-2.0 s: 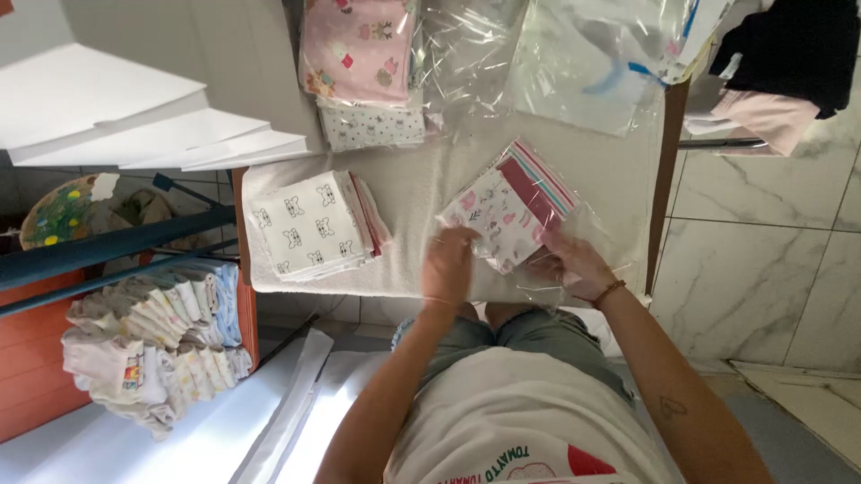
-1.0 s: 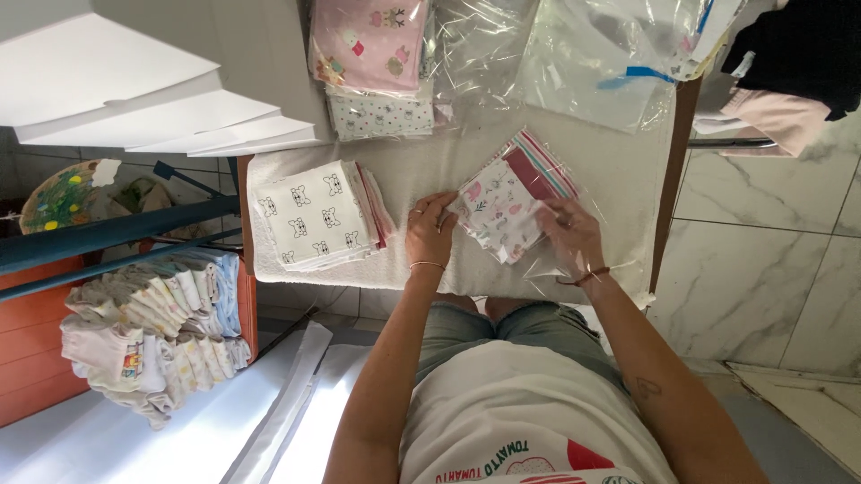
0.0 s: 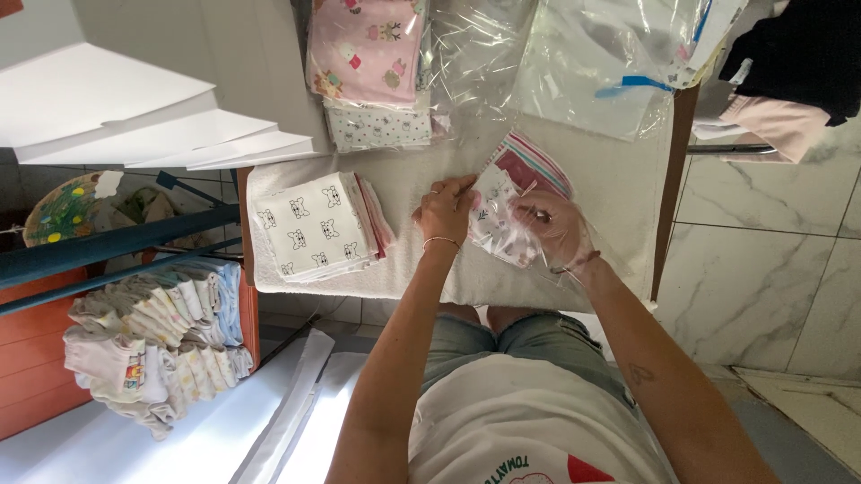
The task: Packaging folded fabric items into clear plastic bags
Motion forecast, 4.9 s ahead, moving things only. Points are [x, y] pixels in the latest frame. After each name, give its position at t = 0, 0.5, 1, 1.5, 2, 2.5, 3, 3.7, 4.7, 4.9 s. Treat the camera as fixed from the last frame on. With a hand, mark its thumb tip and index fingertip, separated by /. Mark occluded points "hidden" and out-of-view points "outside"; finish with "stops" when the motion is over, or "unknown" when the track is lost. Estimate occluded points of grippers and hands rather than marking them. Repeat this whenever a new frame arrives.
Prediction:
left hand: [471, 192]/[471, 181] [471, 192]/[475, 180] [470, 192]/[469, 185] [476, 194]/[469, 184] [477, 194]/[469, 183] [480, 196]/[462, 182] [463, 219]/[453, 199] [526, 255]/[512, 205] [499, 182]/[488, 154] [487, 160]/[490, 149]
right hand: [513, 213]/[507, 204] [505, 212]/[497, 186] [499, 212]/[502, 171] [527, 220]/[518, 197] [545, 213]/[562, 198] [568, 237]/[565, 239] [527, 257]/[530, 255] [527, 281]/[526, 268] [583, 220]/[582, 212] [565, 208]/[576, 197]

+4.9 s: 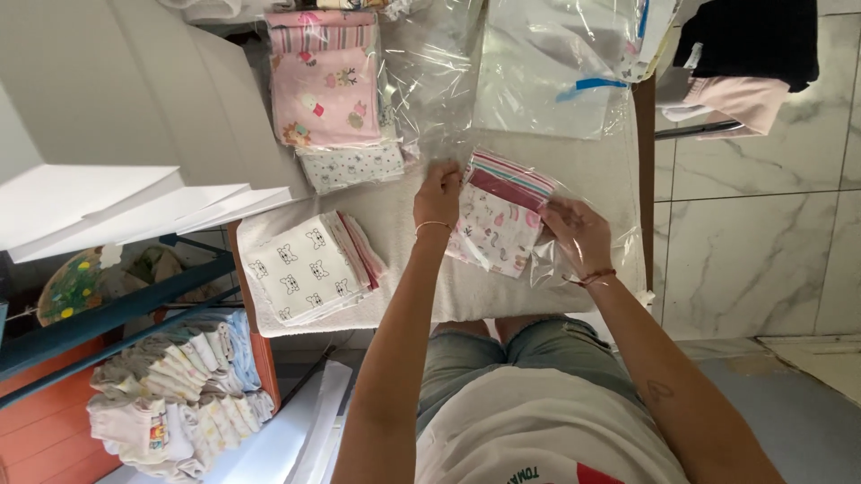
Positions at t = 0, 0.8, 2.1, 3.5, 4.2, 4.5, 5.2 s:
left hand: [458, 178]/[460, 166] [459, 175]/[469, 164] [457, 177]/[459, 155] [507, 250]/[496, 190] [536, 262]/[528, 214] [532, 265]/[528, 221] [568, 293]/[558, 289]
right hand: [538, 214]/[547, 201] [521, 204]/[512, 181] [497, 204]/[486, 193] [543, 245]/[540, 206] [568, 298]/[576, 263] [604, 289]/[619, 265] [627, 231]/[645, 235]

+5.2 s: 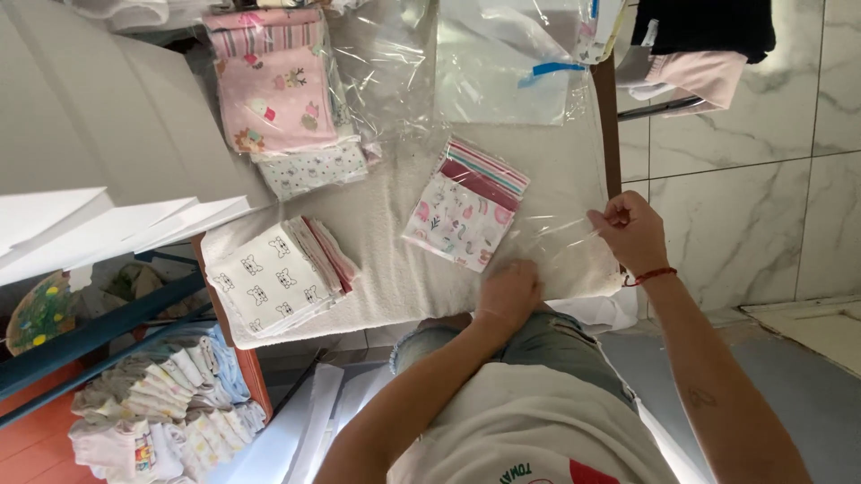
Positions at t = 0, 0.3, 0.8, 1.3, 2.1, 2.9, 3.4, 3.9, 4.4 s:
clear bag of folded pink patterned cloths: [467, 208] [465, 217] [451, 240] [444, 243] [443, 246] [313, 100] [270, 95] stops
left hand: [540, 281]/[531, 277] [457, 303]/[445, 304] [413, 341]/[404, 346] [382, 345]/[366, 341] [410, 274]/[387, 270] [287, 177]/[254, 161] [329, 197]/[284, 173] [458, 259]/[464, 243] [429, 254]/[435, 238]
right hand: [592, 215]/[609, 218] [561, 288]/[569, 283] [448, 249]/[432, 224] [429, 258]/[417, 226] [433, 262]/[414, 223] [528, 252]/[528, 217] [538, 202]/[539, 178] [586, 38]/[575, 36] [559, 22]/[581, 18]

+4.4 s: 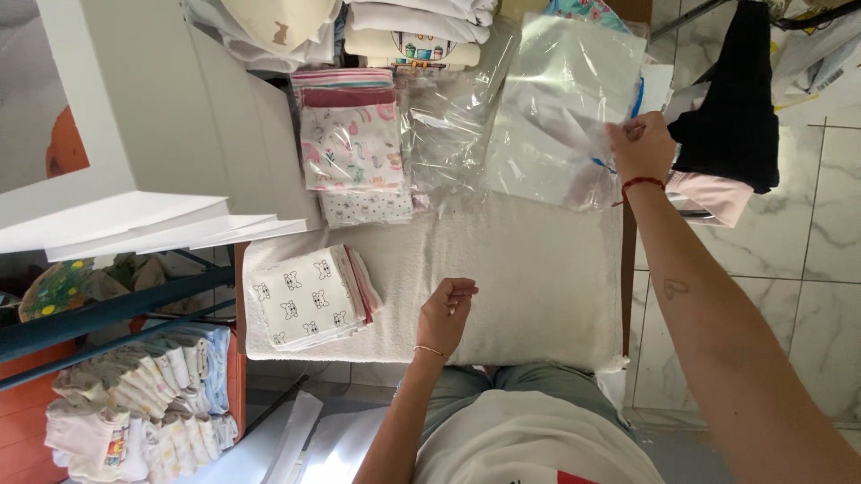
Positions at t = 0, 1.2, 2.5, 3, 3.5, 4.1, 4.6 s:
empty clear plastic bag: [562, 118] [496, 224] [448, 308] stops
folded white cloth set with dog print: [305, 296] [305, 296] [301, 299] [304, 299] [307, 299] [312, 295] [438, 331]
left hand: [465, 299]/[473, 286] [522, 275]/[488, 230] [282, 317]/[285, 306] [308, 290]/[294, 256] [298, 298]/[292, 295] [309, 289]/[299, 270] [410, 336]/[386, 315]
right hand: [608, 128]/[626, 129] [543, 233]/[536, 221] [480, 334]/[476, 324] [490, 337]/[486, 328] [495, 337]/[493, 327] [491, 340]/[487, 330] [446, 370]/[465, 288]

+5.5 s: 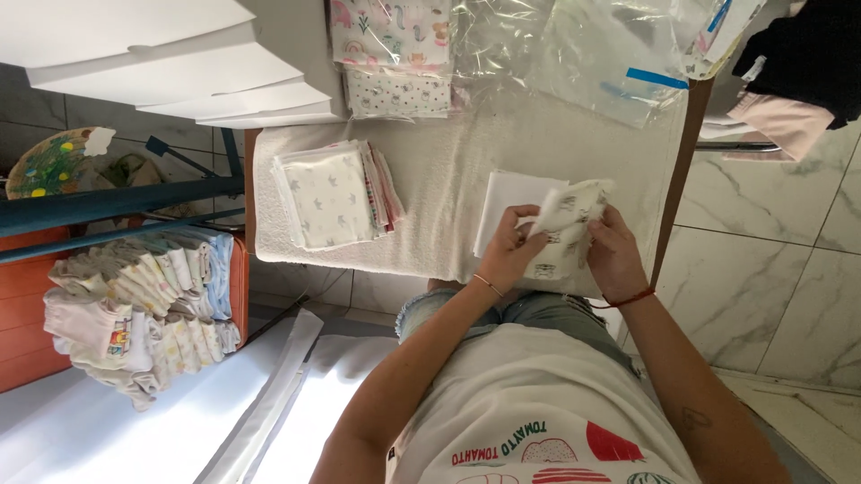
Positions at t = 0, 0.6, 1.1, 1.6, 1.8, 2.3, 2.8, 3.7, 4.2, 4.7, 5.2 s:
folded white cloth set with dog print: [552, 231] [539, 221] [537, 221] [541, 222] [543, 223] [557, 228] [553, 228] [553, 230] [548, 226] [545, 212] [573, 219]
left hand: [545, 238]/[539, 215] [501, 232]/[496, 200] [495, 225]/[484, 213] [515, 225]/[503, 218] [528, 233]/[511, 215] [520, 230]/[516, 207] [514, 234]/[509, 209] [509, 237]/[506, 207] [513, 255]/[489, 242] [518, 233]/[489, 217] [509, 216]/[490, 190]
right hand: [583, 217]/[586, 196] [567, 211]/[580, 202] [552, 219]/[567, 218] [554, 220]/[566, 219] [560, 224]/[568, 222] [566, 232]/[590, 218] [566, 226]/[586, 214] [586, 228]/[600, 226] [520, 239]/[521, 207] [545, 204]/[568, 166] [575, 214]/[598, 189]

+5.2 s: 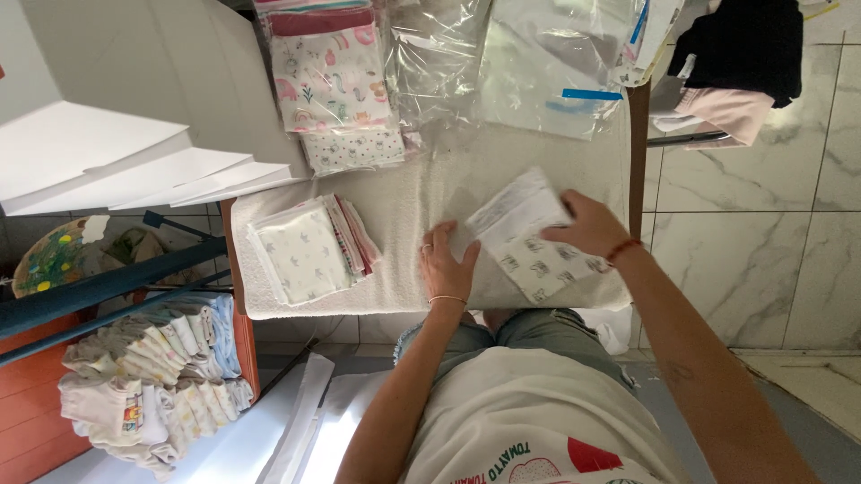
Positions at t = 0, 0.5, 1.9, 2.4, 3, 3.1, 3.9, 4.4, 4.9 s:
empty clear plastic bag: hidden [476, 242] [441, 255] [456, 259] [479, 256] [486, 254] [495, 213] [474, 206] [480, 215]
folded white cloth set with dog print: [538, 239] [586, 248] stops
left hand: [476, 246]/[453, 224] [444, 250]/[436, 242] [399, 277]/[387, 279] [460, 270]/[425, 282] [493, 280]/[513, 250] [491, 293]/[517, 249] [526, 291]/[552, 270] [458, 260]/[470, 235] [483, 269]/[506, 236]
right hand: [538, 235]/[558, 206] [596, 241]/[645, 204] [538, 232]/[566, 202] [476, 275]/[487, 265] [508, 323]/[488, 300] [519, 327]/[495, 294] [508, 270]/[508, 220] [508, 258]/[502, 254] [478, 271]/[465, 248]

